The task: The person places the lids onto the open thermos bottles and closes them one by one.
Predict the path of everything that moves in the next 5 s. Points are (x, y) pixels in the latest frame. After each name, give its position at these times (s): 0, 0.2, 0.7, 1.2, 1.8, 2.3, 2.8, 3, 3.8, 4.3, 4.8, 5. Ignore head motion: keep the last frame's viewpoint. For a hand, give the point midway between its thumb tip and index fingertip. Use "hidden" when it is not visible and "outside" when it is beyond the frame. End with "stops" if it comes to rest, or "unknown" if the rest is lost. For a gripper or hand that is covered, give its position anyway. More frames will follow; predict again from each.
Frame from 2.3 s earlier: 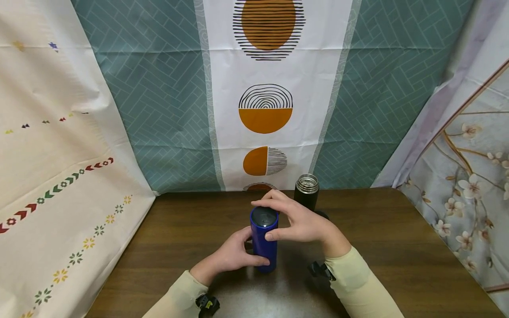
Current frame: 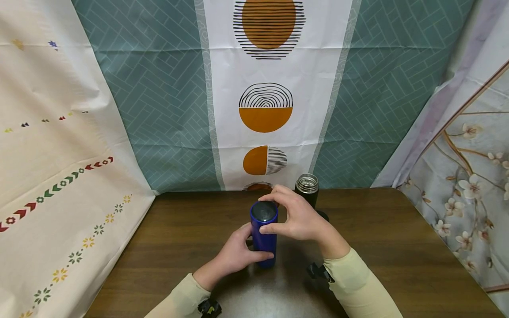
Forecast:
blue thermos bottle: (265, 242) (265, 244) (265, 245) (265, 243) (263, 241) (263, 241) (262, 241) (262, 240) (253, 227) (246, 216) (243, 208) (243, 207)
blue thermos lid with dark top: (264, 213) (264, 214) (264, 216) (264, 215) (262, 212) (261, 211) (261, 211) (260, 211) (250, 200) (242, 190) (240, 183) (239, 182)
left hand: (269, 240) (269, 242) (267, 244) (268, 244) (267, 239) (267, 239) (266, 238) (266, 238) (255, 227) (248, 216) (245, 209) (244, 207)
right hand: (257, 218) (257, 220) (256, 219) (256, 221) (254, 217) (253, 216) (253, 216) (252, 216) (242, 205) (235, 193) (232, 187) (232, 184)

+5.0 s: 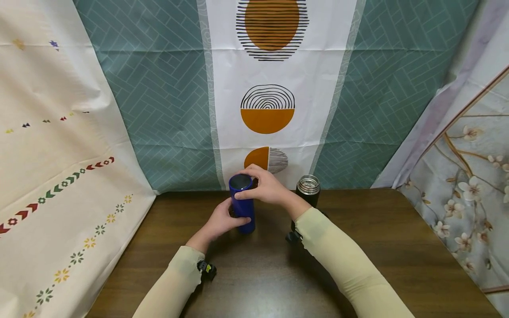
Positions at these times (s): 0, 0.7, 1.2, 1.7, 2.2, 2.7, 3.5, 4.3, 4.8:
left hand: (246, 208) (244, 205) (244, 207) (241, 208) (235, 217) (234, 228) (246, 237) (264, 235) (278, 230)
right hand: (233, 185) (232, 181) (234, 183) (237, 192) (248, 206) (255, 228) (282, 247) (312, 246) (321, 235)

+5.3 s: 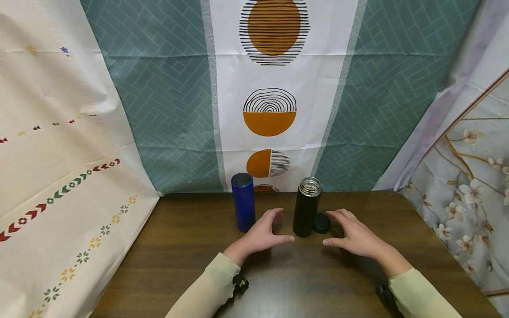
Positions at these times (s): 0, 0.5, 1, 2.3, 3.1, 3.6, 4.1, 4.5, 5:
black thermos bottle: (306, 208) (306, 208) (306, 207) (306, 207) (305, 214) (301, 225) (289, 240) (283, 245) (277, 249)
black thermos lid: (321, 223) (321, 223) (321, 223) (321, 221) (321, 222) (321, 226) (318, 231) (312, 232) (304, 231)
left hand: (285, 223) (297, 217) (304, 209) (307, 208) (306, 215) (302, 229) (292, 243) (288, 247) (281, 252)
right hand: (323, 227) (320, 224) (317, 225) (315, 226) (315, 226) (314, 230) (310, 233) (306, 236) (297, 234)

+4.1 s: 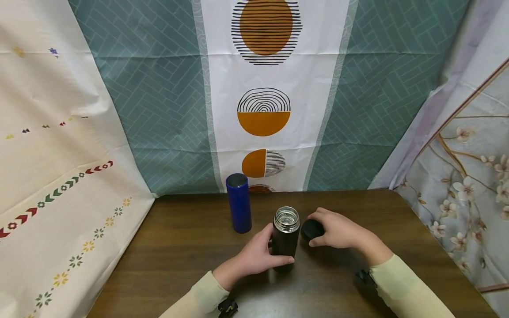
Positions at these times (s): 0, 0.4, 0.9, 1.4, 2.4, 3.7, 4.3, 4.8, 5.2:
black thermos bottle: (284, 240) (278, 246) (272, 250) stops
black thermos lid: (313, 231) (307, 232) (299, 231) (296, 216) (284, 214) (273, 221) stops
left hand: (287, 243) (283, 248) (277, 252) stops
right hand: (306, 233) (301, 236) (292, 234) (289, 219) (276, 217) (265, 227) stops

